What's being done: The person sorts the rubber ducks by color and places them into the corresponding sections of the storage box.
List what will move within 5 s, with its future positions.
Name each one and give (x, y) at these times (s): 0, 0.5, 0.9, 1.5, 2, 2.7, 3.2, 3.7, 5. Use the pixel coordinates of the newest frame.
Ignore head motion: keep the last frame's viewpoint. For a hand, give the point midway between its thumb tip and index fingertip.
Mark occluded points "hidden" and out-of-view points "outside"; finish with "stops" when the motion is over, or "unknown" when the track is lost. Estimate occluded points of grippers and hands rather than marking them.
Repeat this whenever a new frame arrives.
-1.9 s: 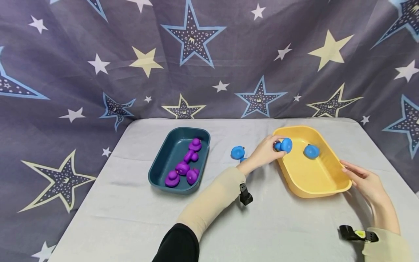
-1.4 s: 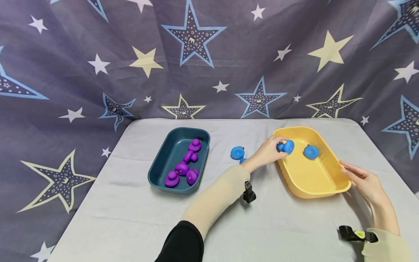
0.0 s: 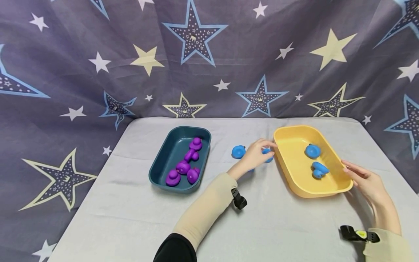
left hand: (270, 149) (264, 152) (258, 155) (252, 159) (249, 162) stops

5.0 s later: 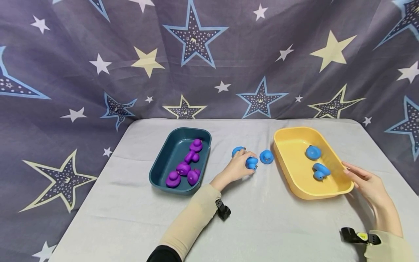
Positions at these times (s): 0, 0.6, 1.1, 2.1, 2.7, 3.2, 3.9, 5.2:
blue rubber duck: (251, 163) (256, 159) (262, 155) (280, 150) (291, 152) (295, 154) (296, 160) (284, 145)
left hand: (251, 164) (255, 160) (261, 155) (280, 150) (291, 152) (294, 154) (295, 154) (272, 154)

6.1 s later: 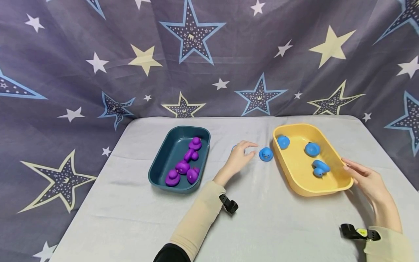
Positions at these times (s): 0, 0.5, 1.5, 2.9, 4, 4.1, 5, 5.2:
blue rubber duck: (234, 148) (234, 148) (238, 151) (239, 152) (243, 153) (244, 152) (257, 149) (262, 149)
left hand: (252, 148) (245, 146) (236, 146) (235, 149) (238, 149) (238, 148) (251, 147) (255, 146)

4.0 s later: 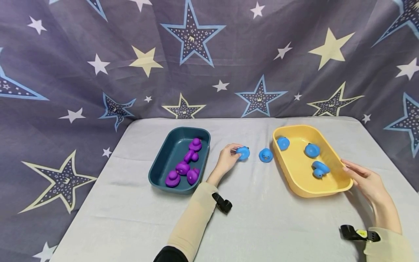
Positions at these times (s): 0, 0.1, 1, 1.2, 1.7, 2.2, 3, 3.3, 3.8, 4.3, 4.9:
blue rubber duck: (243, 154) (243, 153) (257, 150) (262, 149) (270, 148) (278, 147) (292, 151) (295, 152) (297, 153) (309, 182) (309, 182)
left hand: (238, 150) (238, 149) (251, 148) (255, 147) (262, 146) (270, 145) (283, 149) (286, 149) (289, 150) (287, 149) (280, 150)

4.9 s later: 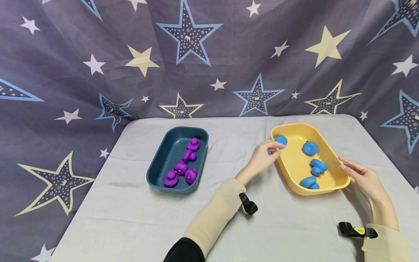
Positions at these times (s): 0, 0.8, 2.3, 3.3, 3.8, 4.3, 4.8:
left hand: (278, 149) (267, 148) (262, 150) stops

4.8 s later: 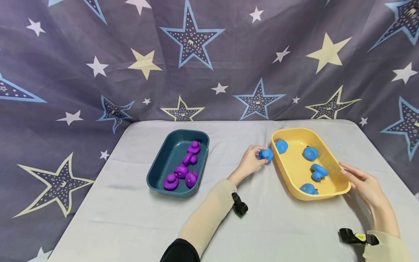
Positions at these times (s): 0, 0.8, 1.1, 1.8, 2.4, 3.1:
blue rubber duck: (266, 154) (269, 148) (274, 146) (285, 150) (291, 153) (293, 167)
left hand: (262, 154) (265, 147) (269, 147) (281, 151) (288, 154) (285, 154)

